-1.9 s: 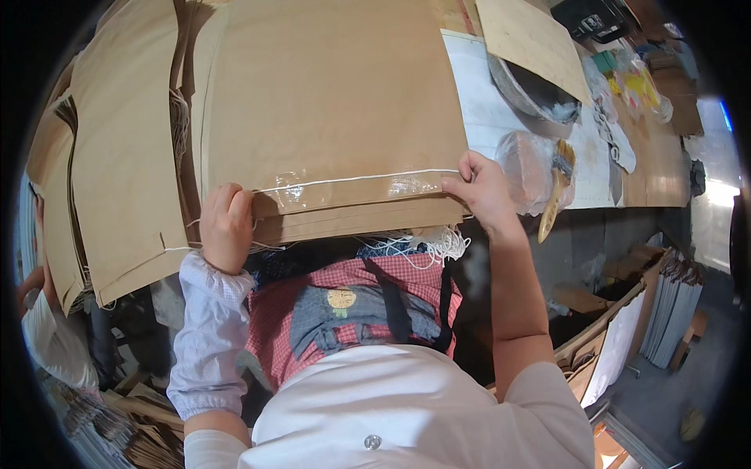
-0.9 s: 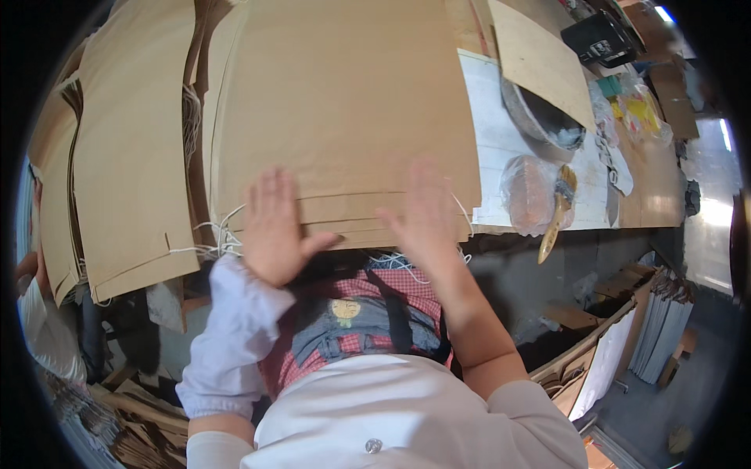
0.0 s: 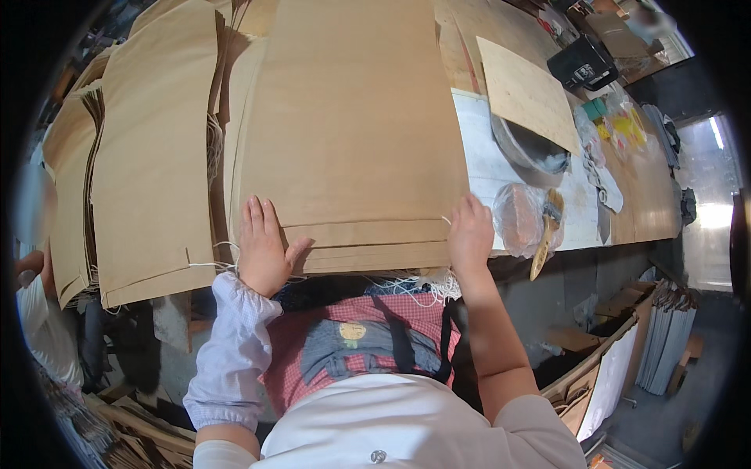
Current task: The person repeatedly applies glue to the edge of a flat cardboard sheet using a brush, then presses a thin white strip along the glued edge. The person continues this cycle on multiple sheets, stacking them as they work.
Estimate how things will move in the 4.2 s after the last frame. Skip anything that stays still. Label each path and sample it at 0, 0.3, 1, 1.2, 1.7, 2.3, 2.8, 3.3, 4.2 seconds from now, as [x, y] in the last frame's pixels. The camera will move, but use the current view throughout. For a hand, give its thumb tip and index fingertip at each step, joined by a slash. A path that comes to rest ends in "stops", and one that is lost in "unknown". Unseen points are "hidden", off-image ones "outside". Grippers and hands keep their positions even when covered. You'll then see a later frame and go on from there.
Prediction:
wooden-handled glue brush: [548, 226] [548, 226] [548, 226] [548, 226] [548, 226] [578, 193] [565, 154] [540, 185] [361, 210]
brown paper sheet: [352, 111] [356, 110] [319, 120] [194, 150] [168, 168] [154, 150] stops
white string: hidden hidden hidden hidden hidden hidden hidden [337, 285] [318, 271]
left hand: [302, 239]/[262, 200] [303, 237]/[263, 200] [224, 279]/[220, 284] [120, 306]/[129, 307] [93, 279]/[87, 282] [308, 273]/[313, 232] [318, 312]/[315, 299] [304, 300]/[301, 298] [288, 266]/[286, 252]
right hand: [456, 211]/[464, 197] [458, 209]/[465, 196] [446, 226]/[447, 209] [324, 224]/[321, 203] [352, 273]/[343, 264] [578, 193]/[582, 193] [571, 144]/[572, 157] [563, 177]/[564, 178] [348, 208]/[353, 203]

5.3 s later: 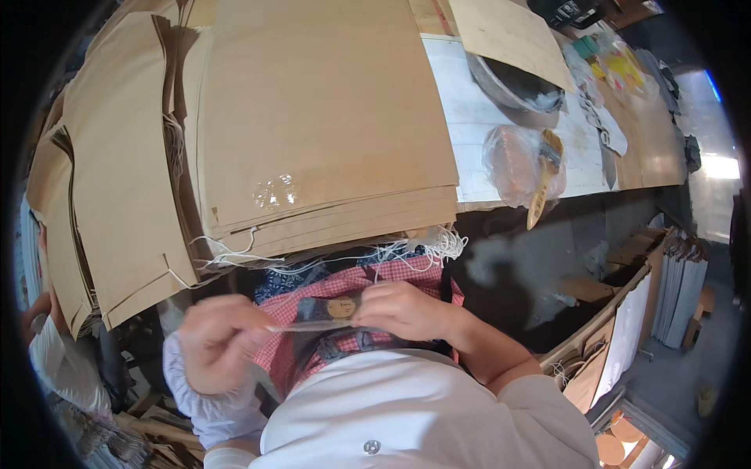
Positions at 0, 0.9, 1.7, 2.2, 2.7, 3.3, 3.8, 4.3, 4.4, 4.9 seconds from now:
wooden-handled glue brush: [546, 171] [546, 171] [546, 171] [546, 171] [546, 171] [546, 171] [546, 171] [539, 168] [554, 171] [312, 187]
brown paper sheet: [323, 100] [323, 100] [306, 90] [313, 78] [302, 66] [164, 157] [132, 176] [117, 173] stops
white string: [315, 326] [341, 180] hidden hidden hidden hidden [212, 273] hidden hidden hidden
left hand: [270, 336]/[269, 330] [235, 213]/[239, 192] [276, 201]/[263, 183] [265, 207]/[227, 180] [265, 207]/[224, 180] [135, 316]/[143, 315] [101, 300]/[94, 302] [298, 279]/[299, 272] [296, 276]/[297, 268] [260, 289]/[259, 285]
right hand: [381, 298]/[365, 287] [432, 174]/[442, 163] [381, 174]/[384, 149] [430, 161]/[451, 134] [447, 159]/[452, 135] [316, 202]/[314, 181] [240, 304]/[232, 272] [547, 192]/[538, 166] [554, 183]/[556, 166] [308, 179]/[307, 178]

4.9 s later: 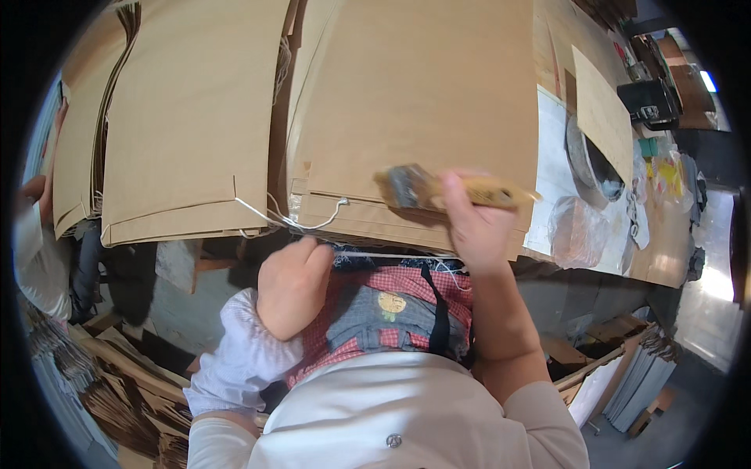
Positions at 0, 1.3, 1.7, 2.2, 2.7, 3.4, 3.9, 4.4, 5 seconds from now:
wooden-handled glue brush: [446, 190] [594, 246] stops
brown paper sheet: [422, 94] [422, 94] [422, 94] [422, 94] [419, 90] [430, 87] [435, 67] [439, 69] [216, 72]
white string: [387, 256] [430, 307] [455, 198] [438, 188] [426, 187] hidden hidden hidden hidden
left hand: [325, 262]/[327, 258] [394, 328]/[394, 322] [329, 179]/[330, 175] [317, 172]/[319, 165] [334, 191]/[347, 171] [370, 202]/[338, 143] [359, 190]/[319, 138] [331, 183]/[306, 154] [124, 258]/[131, 256]
right hand: [446, 181]/[443, 179] [465, 303]/[466, 286] [534, 224]/[531, 218] [509, 215]/[518, 212] [497, 207]/[497, 198] [465, 206]/[502, 177] [507, 197]/[526, 186] [539, 228]/[539, 207] [386, 200]/[383, 172]

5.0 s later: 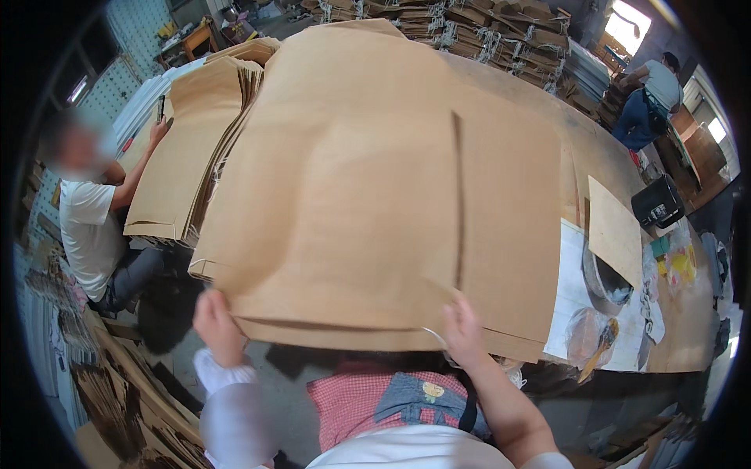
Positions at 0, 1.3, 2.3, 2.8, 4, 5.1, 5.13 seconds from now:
wooden-handled glue brush: [601, 346] [627, 291] [488, 316] [469, 305] [603, 342] stops
brown paper sheet: [346, 188] [309, 169] stops
white string: hidden hidden [436, 351] [432, 338] [455, 382] [477, 311] [478, 310]
left hand: [216, 290]/[221, 293] [400, 317]/[399, 299] [386, 357]/[389, 351] [402, 331]/[406, 319] [416, 389]/[419, 387] [379, 287]/[381, 281] [380, 287]/[383, 279]
right hand: [443, 309]/[442, 289] [625, 284]/[624, 291] [483, 322]/[484, 307] [468, 308]/[470, 302] [490, 389]/[489, 377] [533, 330]/[542, 329] [534, 331]/[544, 330]

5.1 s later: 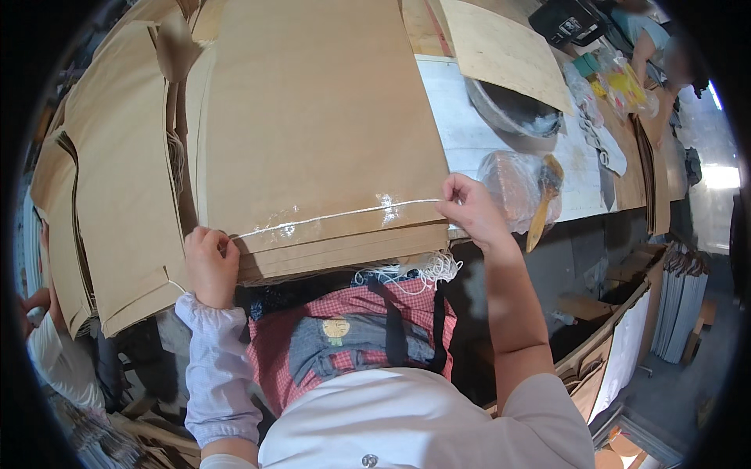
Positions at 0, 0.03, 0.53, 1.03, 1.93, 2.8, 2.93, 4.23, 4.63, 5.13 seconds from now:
wooden-handled glue brush: [544, 197] [544, 197] [544, 197] [544, 197] [544, 197] [544, 197] [544, 197] [561, 113] [418, 192] [279, 210]
brown paper sheet: [317, 117] [317, 117] [315, 111] [314, 102] [313, 105] [123, 184] [142, 171] [118, 180] stops
white string: [338, 215] [337, 214] [331, 213] hidden hidden [193, 278] [219, 296] hidden hidden hidden
white string: hidden hidden hidden hidden hidden hidden hidden hidden [325, 281] [289, 274]
left hand: [226, 244]/[222, 238] [226, 244]/[222, 235] [264, 258]/[263, 229] [265, 221]/[253, 204] [253, 260]/[265, 265] [102, 309]/[107, 316] [94, 306]/[88, 308] [293, 266]/[293, 246] [286, 301]/[285, 297] [253, 270]/[250, 257]
right hand: [434, 207]/[446, 201] [434, 208]/[448, 202] [418, 208]/[413, 198] [402, 180]/[413, 157] [467, 220]/[461, 202] [206, 282]/[202, 250] [272, 324]/[247, 296] [561, 97]/[566, 116] [433, 197]/[440, 179] [276, 219]/[274, 206]

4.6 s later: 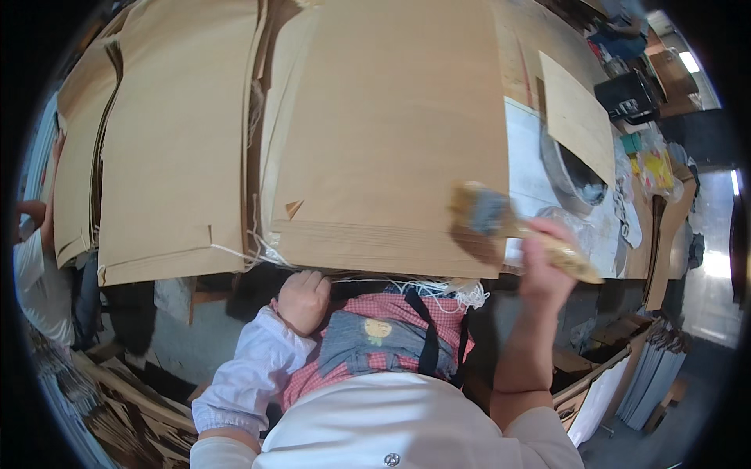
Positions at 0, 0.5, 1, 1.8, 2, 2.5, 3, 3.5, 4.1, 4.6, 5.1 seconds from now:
wooden-handled glue brush: [516, 229] [387, 205] [486, 212] [580, 256] stops
brown paper sheet: [393, 117] [393, 117] [393, 117] [393, 117] [393, 117] [393, 117] [398, 107] [393, 96] [400, 100] [398, 87] [404, 112]
white string: [370, 280] [355, 268] [348, 267] [397, 317] [383, 298] [412, 204] [417, 206] hidden hidden hidden hidden
left hand: [324, 291]/[324, 287] [313, 254]/[314, 239] [305, 254]/[308, 234] [334, 336]/[331, 334] [279, 278]/[282, 274] [300, 196]/[297, 186] [303, 211]/[322, 194] [317, 196]/[310, 191] [338, 226]/[298, 172] [325, 214]/[292, 170] [283, 267]/[279, 269]
right hand: [523, 235]/[533, 223] [381, 212]/[382, 199] [483, 205]/[487, 209] [479, 293]/[478, 277] [464, 315]/[455, 310] [492, 214]/[503, 206] [482, 226]/[499, 219] [473, 204]/[476, 202] [463, 219]/[492, 195] [499, 208]/[507, 198] [498, 244]/[501, 236]

